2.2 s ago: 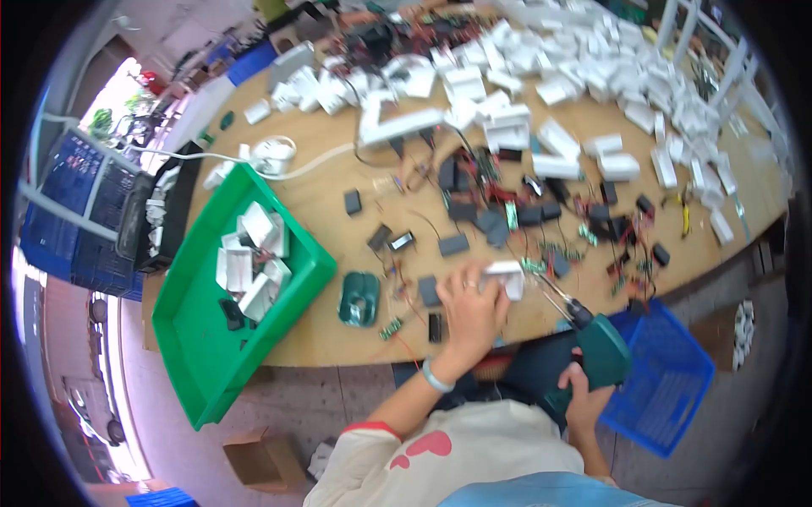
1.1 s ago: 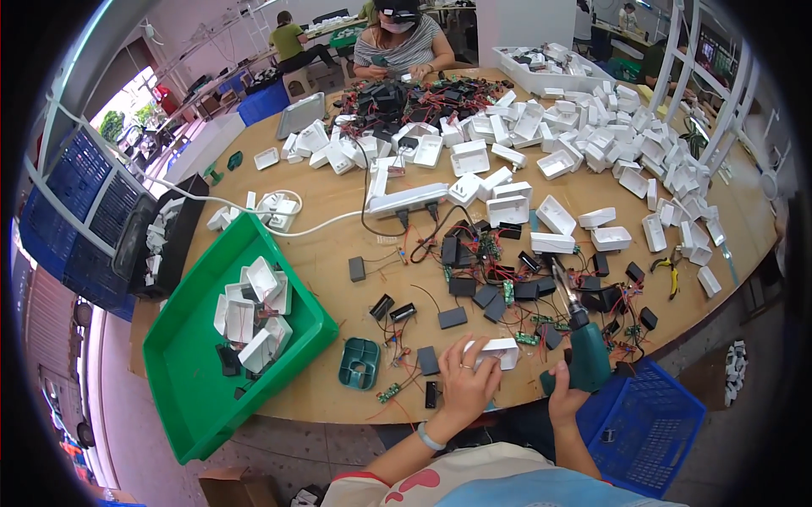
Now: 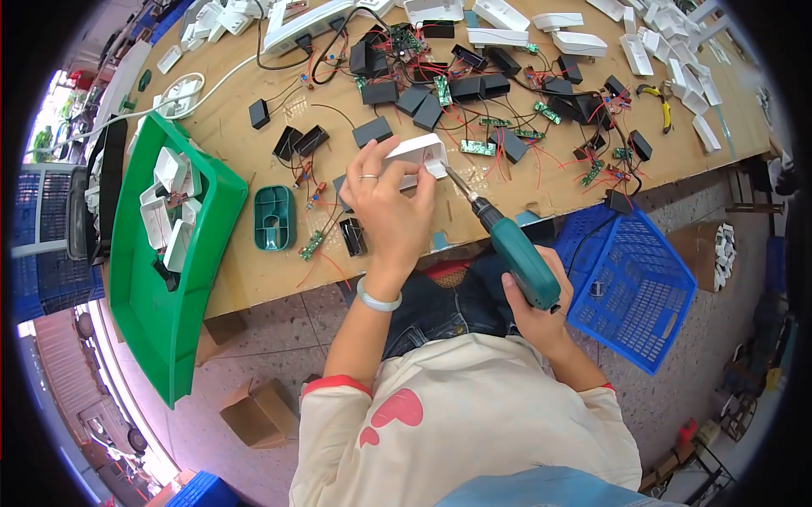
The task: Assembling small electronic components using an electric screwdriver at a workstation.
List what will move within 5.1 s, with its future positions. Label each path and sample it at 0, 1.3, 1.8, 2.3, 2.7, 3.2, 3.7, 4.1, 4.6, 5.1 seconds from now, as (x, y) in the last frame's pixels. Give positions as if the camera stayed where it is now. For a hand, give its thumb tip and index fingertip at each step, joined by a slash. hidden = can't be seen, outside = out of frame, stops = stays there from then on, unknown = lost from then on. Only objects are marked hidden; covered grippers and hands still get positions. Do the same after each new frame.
green soldering gun: (521, 257) (511, 241) (510, 243) (509, 245) (512, 246) (549, 254) (551, 254) (558, 255) (563, 252) (584, 234)
white plastic housing: (416, 160) (423, 158) (423, 157) (423, 157) (424, 157) (424, 156) (423, 156) (421, 155) (422, 152) (206, 154)
black box with wired circuit board: (353, 237) (353, 237) (353, 237) (353, 237) (353, 237) (353, 237) (353, 237) (353, 237) (353, 237) (314, 191)
left hand: (423, 172)/(417, 174) (427, 173)/(421, 176) (425, 172)/(421, 176) (426, 172)/(421, 176) (427, 172)/(422, 175) (425, 172)/(421, 174) (425, 172)/(420, 173) (424, 169)/(418, 169) (422, 163)/(413, 162) (189, 165)/(202, 159)
right hand: (505, 275)/(514, 256) (495, 262)/(502, 247) (495, 265)/(502, 250) (495, 263)/(501, 250) (497, 265)/(504, 250) (516, 277)/(525, 256) (522, 279)/(529, 248) (525, 280)/(535, 247) (529, 277)/(539, 244) (554, 254)/(559, 225)

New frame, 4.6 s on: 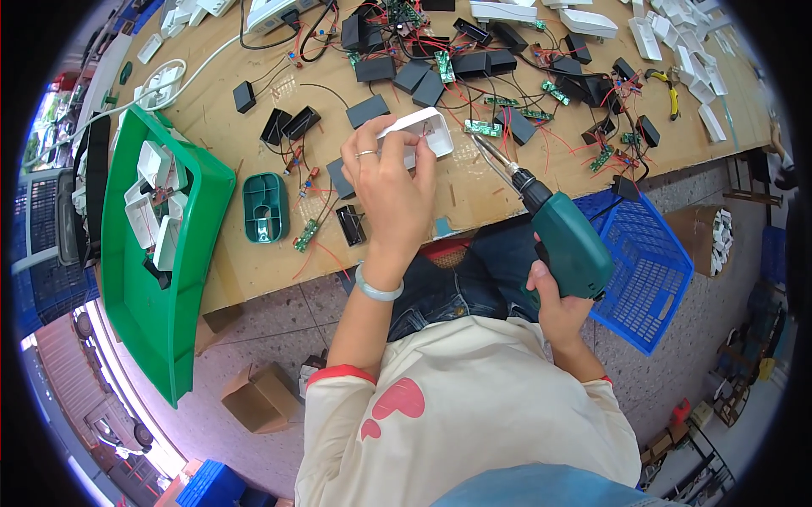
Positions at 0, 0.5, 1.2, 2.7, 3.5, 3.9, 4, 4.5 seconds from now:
green soldering gun: (568, 242) (591, 225) (617, 215) (644, 215) (617, 219) (568, 280) (564, 280) (539, 257)
white plastic housing: (420, 134) (187, 150) (154, 166) stops
white plastic housing: (504, 11) (504, 11) (504, 11) (504, 11) (504, 11) (434, 159) stops
black box with wired circuit board: (350, 224) (321, 177) hidden hidden hidden hidden hidden hidden
left hand: (421, 147)/(411, 146) (169, 165)/(183, 156) (248, 79)/(221, 70) (285, 143)/(289, 122) (315, 267)/(322, 257) (437, 186)/(443, 172) (439, 180)/(442, 165) (438, 172)/(438, 167)
right hand: (533, 266)/(544, 233) (559, 244)/(565, 215) (582, 234)/(598, 206) (610, 224)/(618, 197) (576, 242)/(588, 207) (534, 295)/(544, 277) (531, 295)/(541, 278) (514, 277)/(524, 261)

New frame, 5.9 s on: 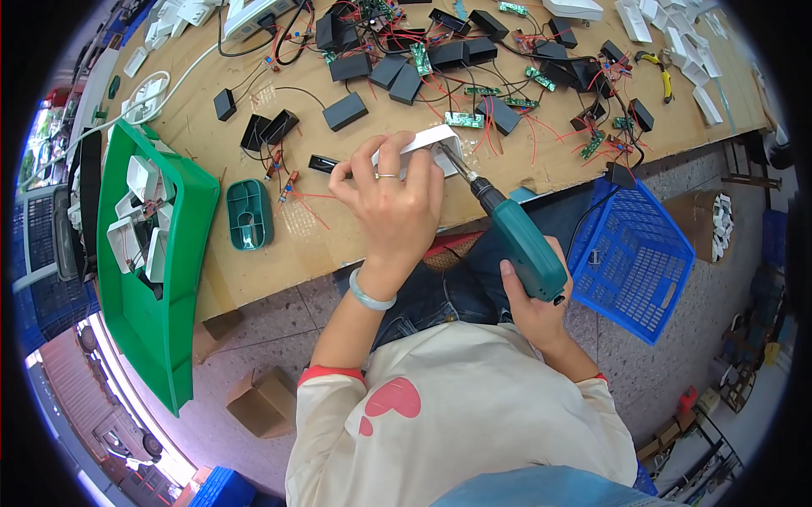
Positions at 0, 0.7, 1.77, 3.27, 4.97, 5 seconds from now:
green soldering gun: (525, 246) (525, 248) hidden (546, 267) (544, 260) (544, 261)

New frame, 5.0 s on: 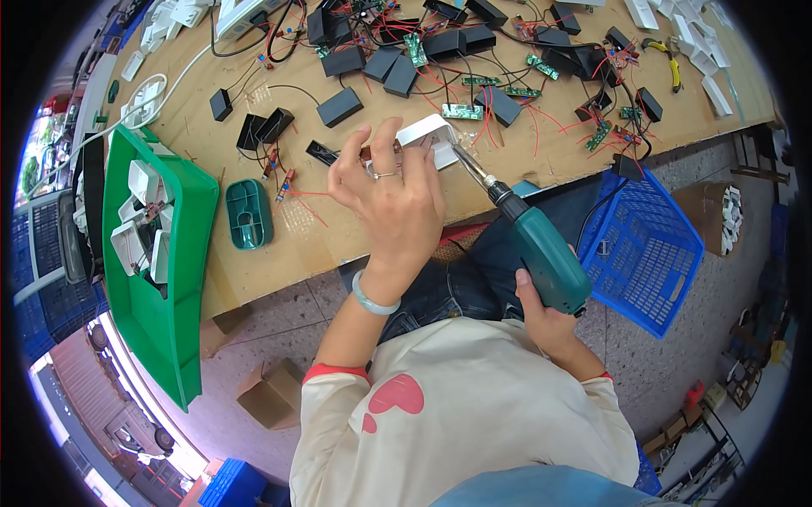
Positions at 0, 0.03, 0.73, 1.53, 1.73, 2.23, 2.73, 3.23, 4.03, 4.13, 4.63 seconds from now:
green soldering gun: (548, 256) (548, 256) (530, 237) (531, 242) (530, 241) (530, 236) (533, 239) (534, 238) (578, 254) (578, 254) (559, 252)
right hand: (514, 273)/(523, 257) (514, 274)/(522, 258) (508, 259)/(515, 243) (509, 262)/(517, 250) (510, 262)/(517, 248) (508, 260)/(517, 244) (509, 261)/(517, 245) (511, 261)/(519, 244) (536, 276)/(546, 256) (537, 275)/(547, 255) (524, 274)/(534, 256)

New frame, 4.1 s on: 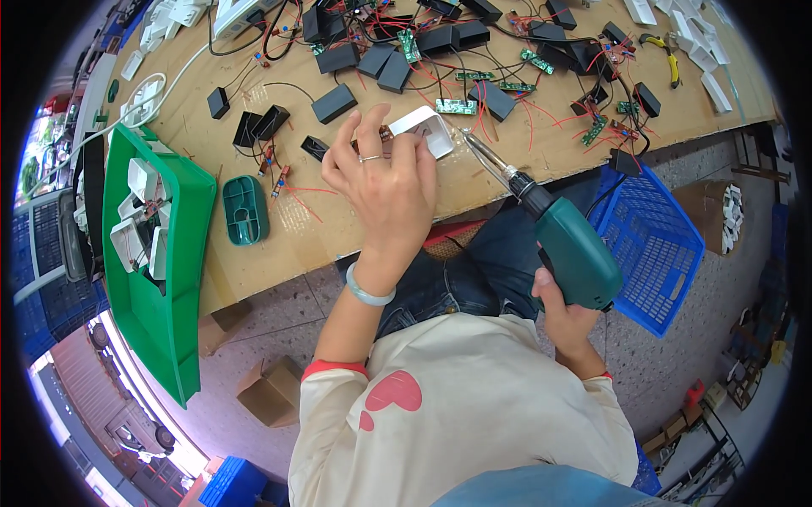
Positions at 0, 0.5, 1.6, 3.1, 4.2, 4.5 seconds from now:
green soldering gun: (575, 250) (556, 248) (531, 231) (566, 246) (572, 247) (580, 240)
white plastic housing: (419, 134) (415, 133) (417, 133) (418, 132) (419, 132) (322, 119)
left hand: (421, 150)/(414, 146) (420, 151)/(413, 146) (423, 150)/(414, 147) (420, 148)/(414, 142) (416, 140)/(409, 133) (316, 120)/(305, 113)
right hand: (533, 271)/(543, 251) (519, 269)/(530, 251) (506, 255)/(514, 237) (526, 267)/(536, 248) (532, 267)/(541, 245) (543, 266)/(553, 234)

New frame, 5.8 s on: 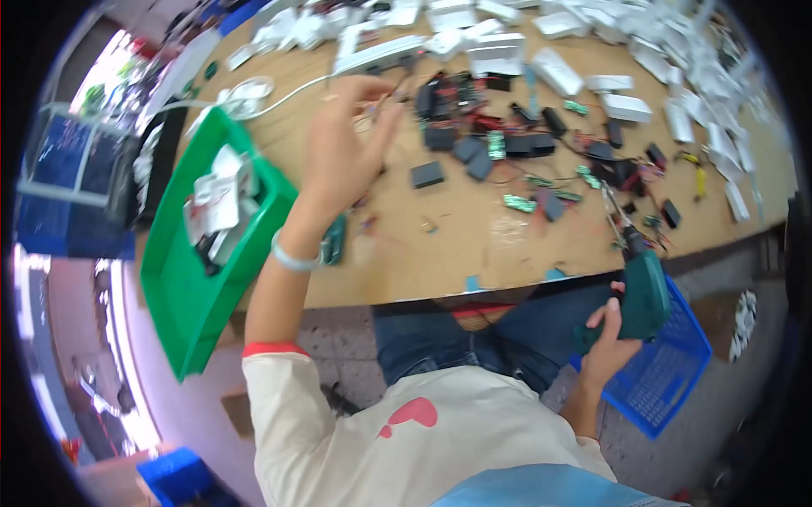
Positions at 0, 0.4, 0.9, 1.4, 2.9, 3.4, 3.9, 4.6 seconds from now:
green soldering gun: (643, 292) (646, 322) (641, 297) (635, 294) (545, 319) (540, 306) stops
white plastic housing: (496, 61) (498, 54) (468, 221) (468, 214) stops
black box with wired circuit board: (327, 134) (327, 134) (327, 134) hidden (386, 254) stops
left hand: (393, 106)/(387, 89) (476, 49)/(475, 37) (454, 223)/(457, 197) (365, 98)/(357, 95) (471, 220)/(468, 217) stops
right hand: (613, 303)/(623, 285) (616, 328)/(631, 311) (609, 308)/(621, 285) (603, 308)/(614, 284) (521, 330)/(534, 314) (515, 321)/(528, 306) stops

